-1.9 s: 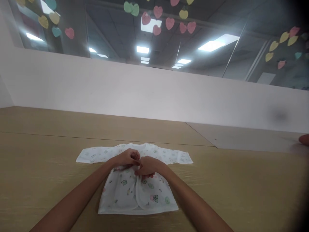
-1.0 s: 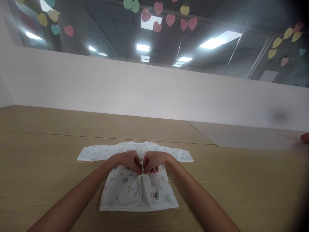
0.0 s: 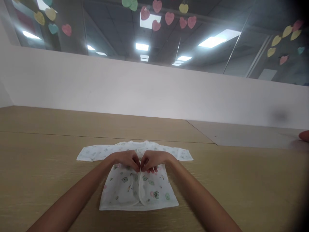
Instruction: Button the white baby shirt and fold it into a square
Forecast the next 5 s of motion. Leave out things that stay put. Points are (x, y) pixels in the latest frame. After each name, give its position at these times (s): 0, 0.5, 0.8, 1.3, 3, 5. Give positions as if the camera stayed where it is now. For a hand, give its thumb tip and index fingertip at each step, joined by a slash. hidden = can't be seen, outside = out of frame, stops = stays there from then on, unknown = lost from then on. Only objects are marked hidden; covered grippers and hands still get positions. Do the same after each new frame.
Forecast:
white patterned baby shirt: (139, 176) (139, 176) (139, 177) (139, 177) (138, 173) (140, 164)
left hand: (139, 171)/(139, 171) (137, 175)/(138, 172) (138, 176)/(138, 172) (139, 175)/(139, 173) (102, 149)/(106, 148) (93, 150)/(94, 140)
right hand: (144, 171)/(143, 172) (142, 173)/(142, 172) (142, 175)/(142, 174) (142, 175)/(142, 173) (175, 153)/(174, 152) unknown

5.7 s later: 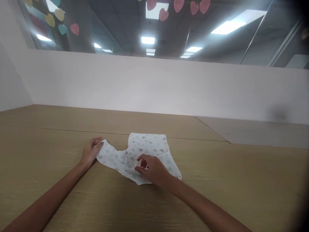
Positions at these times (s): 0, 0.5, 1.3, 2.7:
white patterned baby shirt: (145, 152) (151, 161) (150, 159) (146, 159)
left hand: (104, 142)/(102, 138) (157, 156)/(158, 150) (128, 173)/(134, 171) (127, 143)/(128, 146)
right hand: (138, 167)/(138, 163) (171, 155)/(168, 157) (179, 173)/(171, 171) (168, 150)/(171, 152)

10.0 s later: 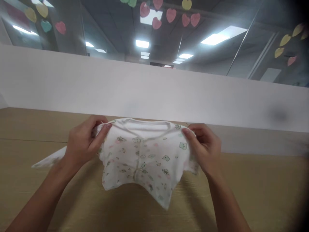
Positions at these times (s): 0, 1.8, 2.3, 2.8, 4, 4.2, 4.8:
white patterned baby shirt: (142, 158) (139, 178) (140, 180) (140, 177) (139, 180) stops
right hand: (186, 131)/(187, 133) (159, 145)/(166, 148) (172, 156)/(178, 157) (177, 149)/(183, 152) (142, 155)/(140, 152) (142, 155)/(141, 151) (143, 159)/(140, 155)

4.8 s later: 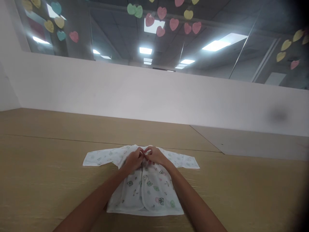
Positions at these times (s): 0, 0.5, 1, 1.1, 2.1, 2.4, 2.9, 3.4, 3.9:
left hand: (143, 154)/(144, 154) (145, 163)/(145, 155) (145, 162)/(144, 156) (145, 163)/(144, 156) (144, 177)/(145, 166) (143, 178)/(145, 166) (143, 177)/(145, 165) (139, 151)/(141, 149) (143, 155)/(145, 152)
right hand: (147, 157)/(144, 153) (149, 164)/(144, 155) (148, 164)/(145, 154) (148, 166)/(144, 154) (147, 181)/(150, 179) (147, 180)/(150, 181) (148, 181)/(152, 181) (142, 155)/(145, 153) (150, 153)/(148, 156)

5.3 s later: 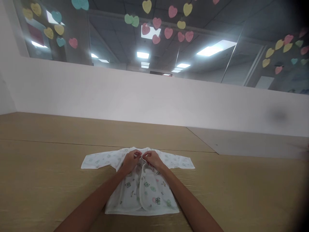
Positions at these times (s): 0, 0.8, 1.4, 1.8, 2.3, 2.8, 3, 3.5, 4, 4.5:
left hand: (140, 155)/(142, 154) (140, 155)/(140, 154) (138, 156)/(141, 153) (137, 157)/(140, 153) (136, 159)/(141, 155) (141, 166)/(145, 159) stops
right hand: (144, 157)/(143, 158) (142, 159)/(141, 158) (143, 157)/(142, 158) (143, 157)/(142, 159) (141, 162)/(143, 166) (147, 165)/(145, 165) (146, 166)/(143, 163) (145, 164)/(142, 163) (145, 167)/(142, 162) (144, 167)/(141, 162)

